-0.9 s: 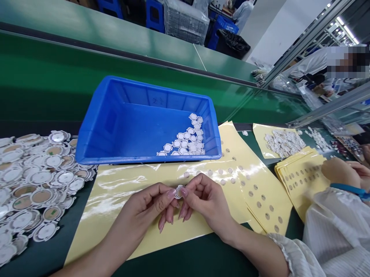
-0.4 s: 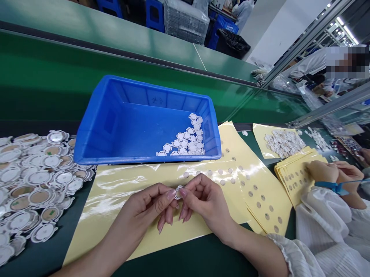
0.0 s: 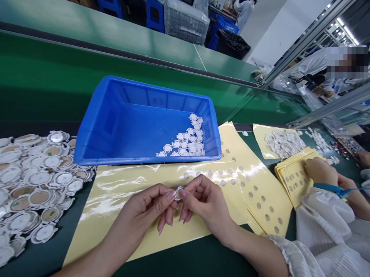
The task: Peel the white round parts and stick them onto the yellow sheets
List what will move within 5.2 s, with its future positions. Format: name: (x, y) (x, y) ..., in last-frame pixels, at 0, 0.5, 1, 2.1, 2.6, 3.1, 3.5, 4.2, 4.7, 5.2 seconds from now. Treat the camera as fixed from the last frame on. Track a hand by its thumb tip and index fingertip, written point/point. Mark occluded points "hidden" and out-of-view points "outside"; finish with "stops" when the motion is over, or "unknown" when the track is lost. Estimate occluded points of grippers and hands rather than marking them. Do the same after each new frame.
handful of white round parts: hidden hidden hidden hidden (196, 147) (156, 147) hidden hidden hidden hidden
left hand: (181, 193)/(176, 215) (180, 192)/(177, 210) (180, 193)/(175, 210) (187, 157)/(206, 137) (200, 149)/(199, 148) (180, 112)/(175, 136) (160, 185)/(166, 168) (165, 183)/(172, 173) stops
right hand: (180, 192)/(185, 196) (179, 192)/(185, 196) (171, 211)/(177, 191) (184, 195)/(179, 201) (184, 196)/(182, 194) (189, 181)/(184, 188) (182, 182)/(181, 177) (179, 180)/(176, 176) (182, 178)/(180, 180) (181, 179)/(180, 178)

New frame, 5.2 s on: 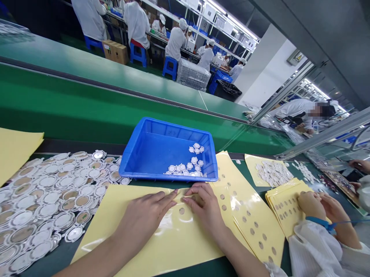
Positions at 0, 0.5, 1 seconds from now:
handful of white round parts: hidden (156, 201) (170, 205)
small round sticker: (184, 194) (191, 200) (197, 196)
left hand: (171, 200)/(177, 191) (177, 191)/(169, 205) (186, 203)/(188, 198)
right hand: (185, 197)/(184, 196) (191, 197)/(193, 203) (196, 195)/(196, 201)

